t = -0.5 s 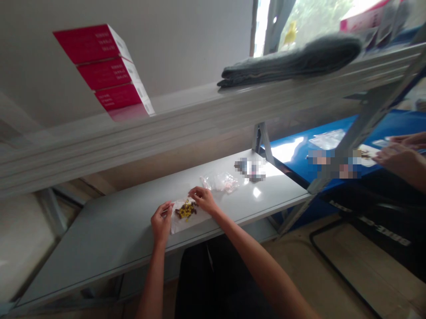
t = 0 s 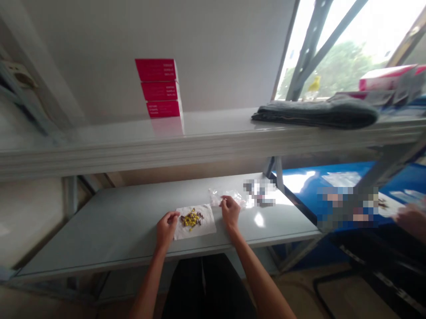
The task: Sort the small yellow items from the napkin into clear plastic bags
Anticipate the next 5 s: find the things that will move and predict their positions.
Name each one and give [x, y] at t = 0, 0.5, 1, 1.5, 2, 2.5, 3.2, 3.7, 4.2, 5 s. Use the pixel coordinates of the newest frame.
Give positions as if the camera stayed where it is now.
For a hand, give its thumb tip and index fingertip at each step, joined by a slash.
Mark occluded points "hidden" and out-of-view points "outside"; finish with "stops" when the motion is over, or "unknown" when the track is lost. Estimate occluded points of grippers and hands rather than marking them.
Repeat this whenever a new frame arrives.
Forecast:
small clear zip bag: [177, 218] [177, 217] [177, 217] [178, 218] [175, 215] [177, 216] [173, 220] [167, 206] [166, 214] [179, 223]
left hand: [177, 216]/[179, 215] [177, 216]/[180, 215] [177, 217]/[180, 215] [177, 217]/[181, 215] [172, 211]/[176, 206] [174, 211]/[170, 205] [179, 215]/[172, 208] [172, 203]/[162, 198] [174, 211]/[166, 204] [186, 225]/[181, 207]
right hand: [224, 199]/[221, 197] [233, 194]/[240, 189] [227, 208]/[226, 200] [233, 207]/[232, 200] [205, 216]/[202, 205] [186, 212]/[190, 200] [178, 245]/[171, 244] unknown

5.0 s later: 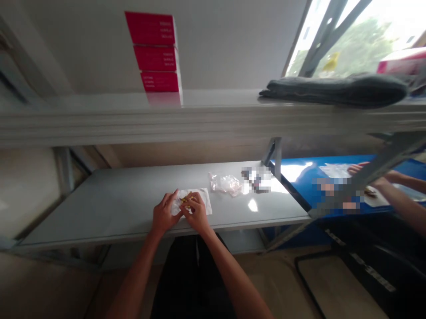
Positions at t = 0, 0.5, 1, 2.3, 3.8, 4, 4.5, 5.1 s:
small clear zip bag: [176, 205] [174, 206] [174, 207] [169, 204] [163, 199] [162, 200] [175, 206] [175, 207]
left hand: [182, 207]/[178, 190] [182, 207]/[178, 193] [181, 205]/[176, 196] [179, 203]/[171, 193] [173, 199]/[164, 190] [171, 198]/[163, 189] [186, 209]/[181, 198] [185, 209]/[180, 195]
right hand: [182, 206]/[181, 207] [180, 207]/[180, 209] [190, 205]/[187, 198] [198, 197]/[194, 196] [189, 208]/[186, 209] [188, 207]/[186, 208] [190, 203]/[187, 202] [190, 205]/[188, 207]

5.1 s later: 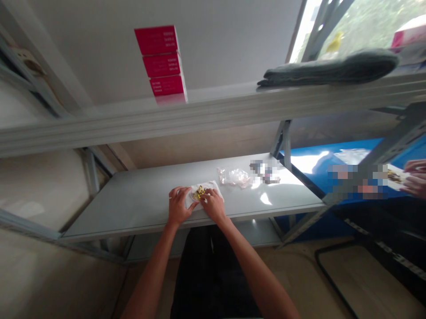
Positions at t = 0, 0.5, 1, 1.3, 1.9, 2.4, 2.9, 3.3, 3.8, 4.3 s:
small clear zip bag: [188, 199] [191, 201] [185, 199] [190, 200] [189, 199] [188, 199] [190, 199] [190, 201] [196, 208] [199, 209]
left hand: [198, 201]/[192, 188] [200, 204]/[196, 192] [194, 198]/[186, 187] [198, 201]/[193, 191] [196, 200]/[191, 189] [197, 200]/[191, 189] [199, 202]/[194, 191] [197, 201]/[193, 192] [186, 194]/[188, 195] [195, 200]/[196, 202]

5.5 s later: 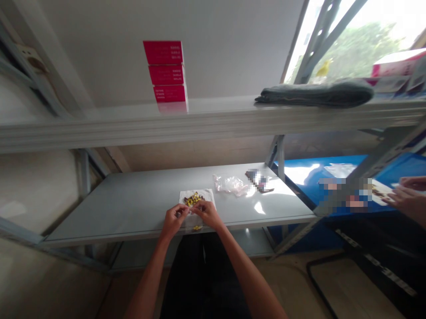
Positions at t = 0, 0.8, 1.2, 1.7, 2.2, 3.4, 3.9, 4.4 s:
small clear zip bag: [193, 221] [191, 221] [191, 221] [191, 222] [191, 222] hidden [163, 202] [163, 202]
small clear zip bag: hidden hidden hidden hidden hidden [220, 184] [187, 199] [188, 209]
left hand: [189, 209]/[189, 211] [188, 208]/[187, 211] [190, 208]/[189, 210] [190, 209]/[189, 211] [190, 209]/[190, 211] [177, 205]/[169, 190] [195, 210]/[187, 193] [196, 212]/[190, 197]
right hand: [191, 208]/[192, 212] [189, 208]/[190, 214] [193, 207]/[195, 216] [191, 208]/[191, 213] [192, 209]/[196, 215] [223, 184]/[222, 183] [195, 201]/[192, 202] [198, 207]/[191, 205]

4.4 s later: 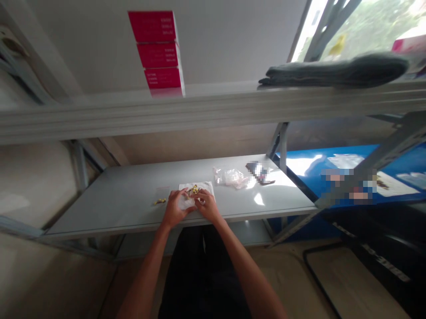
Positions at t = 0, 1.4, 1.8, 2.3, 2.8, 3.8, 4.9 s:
small clear zip bag: [187, 202] [186, 202] [178, 199] [188, 204] stops
left hand: [195, 205]/[189, 191] [193, 205]/[189, 194] [185, 199]/[180, 189] [196, 207]/[193, 196] [195, 205]/[192, 194] [193, 204]/[189, 191] [190, 205]/[190, 194]

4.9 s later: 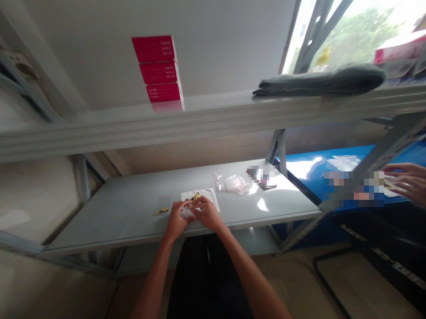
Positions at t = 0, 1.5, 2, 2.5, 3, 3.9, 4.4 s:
small clear zip bag: [188, 213] [188, 213] [177, 209] [186, 210] [189, 212] [180, 210] [185, 213]
left hand: [192, 213]/[192, 202] [196, 216]/[190, 204] [188, 208]/[178, 198] [194, 213]/[188, 202] [195, 215]/[191, 204] [190, 211]/[182, 201] [192, 213]/[187, 204]
right hand: [193, 209]/[190, 210] [195, 208]/[194, 209] [202, 204]/[199, 204] [200, 207]/[197, 206] [197, 206]/[196, 206] [195, 210]/[191, 208] [198, 209]/[194, 209]

